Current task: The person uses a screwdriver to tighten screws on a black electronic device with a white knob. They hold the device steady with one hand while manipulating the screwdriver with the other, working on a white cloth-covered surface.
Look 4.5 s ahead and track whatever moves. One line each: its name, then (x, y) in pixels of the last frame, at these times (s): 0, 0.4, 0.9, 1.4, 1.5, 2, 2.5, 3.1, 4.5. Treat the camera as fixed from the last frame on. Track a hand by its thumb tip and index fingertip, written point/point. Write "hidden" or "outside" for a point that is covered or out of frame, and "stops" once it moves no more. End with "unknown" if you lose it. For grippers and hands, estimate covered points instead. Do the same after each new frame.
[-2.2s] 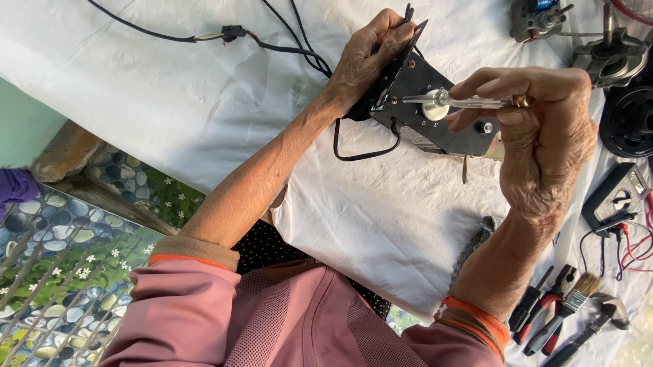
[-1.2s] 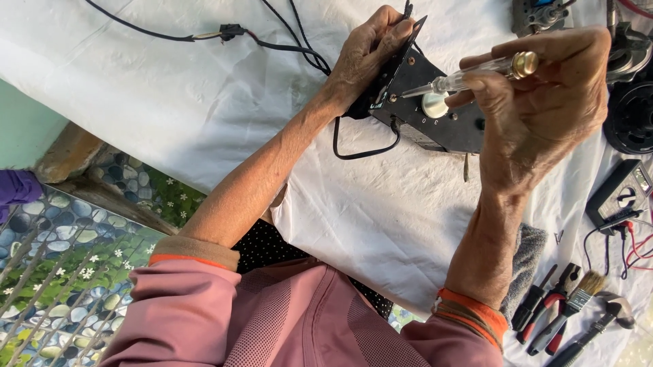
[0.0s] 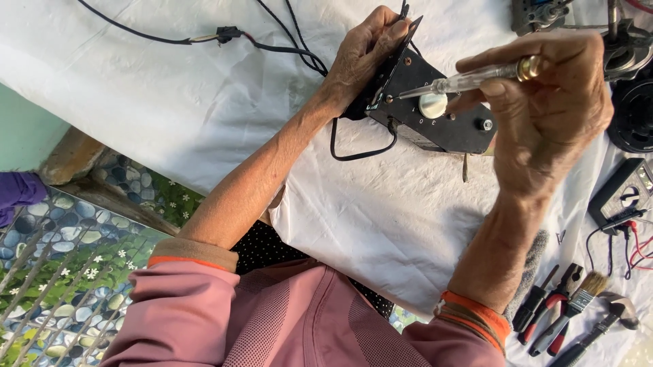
clear-handled tester screwdriver: (469, 81) (469, 82) (469, 81) (467, 80) (466, 80) (560, 98) (554, 118) (549, 116) (548, 114)
left hand: (404, 26)/(402, 42) (405, 24)/(400, 42) (404, 24)/(400, 42) (404, 25)/(400, 43) (404, 25)/(399, 43) (407, 31)/(406, 43) (405, 26)/(409, 37) stops
right hand: (493, 71)/(511, 57) (491, 82)/(504, 53) (487, 80)/(507, 53) (477, 72)/(502, 52) (476, 72)/(499, 55) (608, 69)/(626, 54) (588, 113)/(612, 101) (572, 98)/(603, 109) (575, 109)/(591, 71)

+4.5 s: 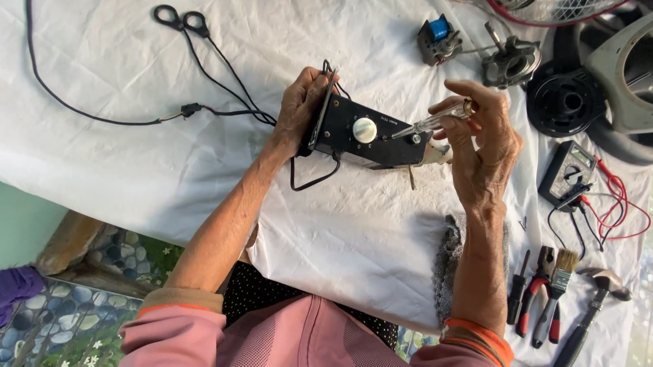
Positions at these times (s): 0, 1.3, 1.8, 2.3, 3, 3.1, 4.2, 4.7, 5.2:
left hand: (324, 76)/(337, 82) (320, 78)/(327, 81) (321, 76)/(328, 82) (324, 75)/(337, 81) (328, 80)/(329, 93) (327, 77)/(324, 91) (323, 78)/(335, 83) stops
right hand: (446, 114)/(450, 86) (424, 116)/(457, 102) (432, 116)/(447, 99) (451, 106)/(469, 96) (461, 102)/(472, 82) (454, 105)/(473, 71) (445, 106)/(461, 99) (448, 109)/(456, 100) (444, 109)/(464, 86)

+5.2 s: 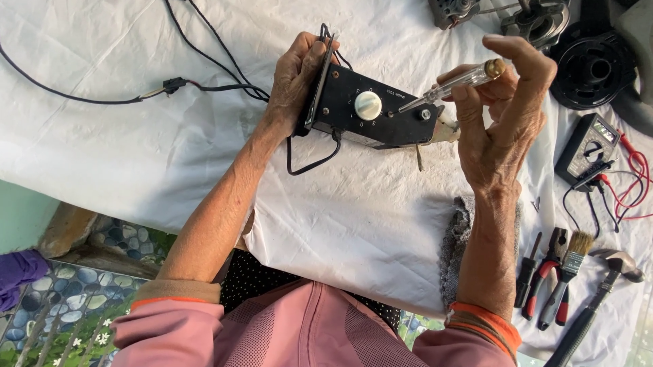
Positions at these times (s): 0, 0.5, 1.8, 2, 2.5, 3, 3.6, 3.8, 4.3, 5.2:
left hand: (319, 45)/(336, 51) (318, 45)/(334, 51) (320, 47)/(326, 63) (319, 47)/(322, 64) (319, 49)/(327, 59) (317, 47)/(333, 53) stops
right hand: (459, 82)/(484, 53) (459, 82)/(483, 67) (468, 69)/(477, 47) (457, 68)/(496, 46) (458, 77)/(466, 60) (460, 77)/(469, 48) (459, 76)/(476, 55) (461, 77)/(474, 47) (460, 71)/(480, 52) (437, 81)/(485, 77)

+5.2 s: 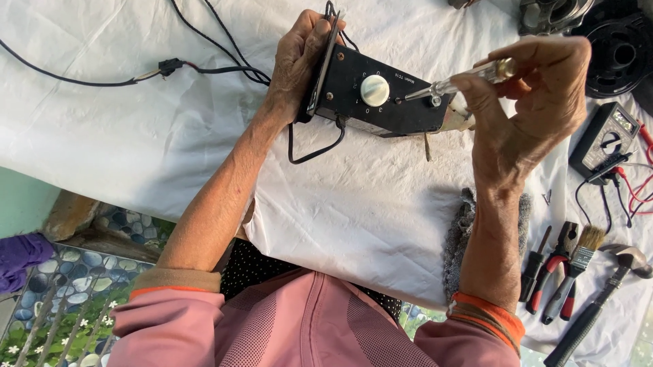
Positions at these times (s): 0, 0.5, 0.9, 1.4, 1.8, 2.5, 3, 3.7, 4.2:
clear-handled tester screwdriver: (458, 83) (462, 80) (468, 84) (380, 77) (381, 80) (376, 87) (361, 79) (354, 72) (361, 70)
left hand: (323, 24)/(337, 34) (323, 24)/(337, 35) (321, 25)/(338, 33) (324, 26)/(332, 40) (325, 24)/(328, 44) (323, 25)/(329, 42) (326, 22)/(328, 44) (324, 25)/(340, 31) (323, 23)/(339, 29)
right hand: (453, 62)/(506, 58) (486, 60)/(494, 55) (516, 67)/(540, 54) (401, 66)/(416, 49) (402, 71)/(412, 55) (401, 89)/(411, 65) (395, 67)/(372, 56) (364, 56)/(374, 34) (367, 54)/(374, 29)

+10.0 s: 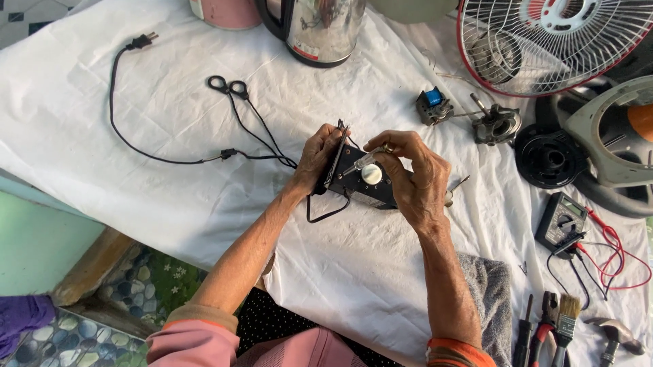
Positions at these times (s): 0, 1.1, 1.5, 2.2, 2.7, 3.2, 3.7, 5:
right hand: (375, 149)/(371, 140) (365, 153)/(377, 145) (370, 145)/(386, 133) (365, 151)/(379, 137) (358, 148)/(386, 133) (369, 153)/(376, 135) (369, 146)/(377, 135) (369, 151)/(389, 137)

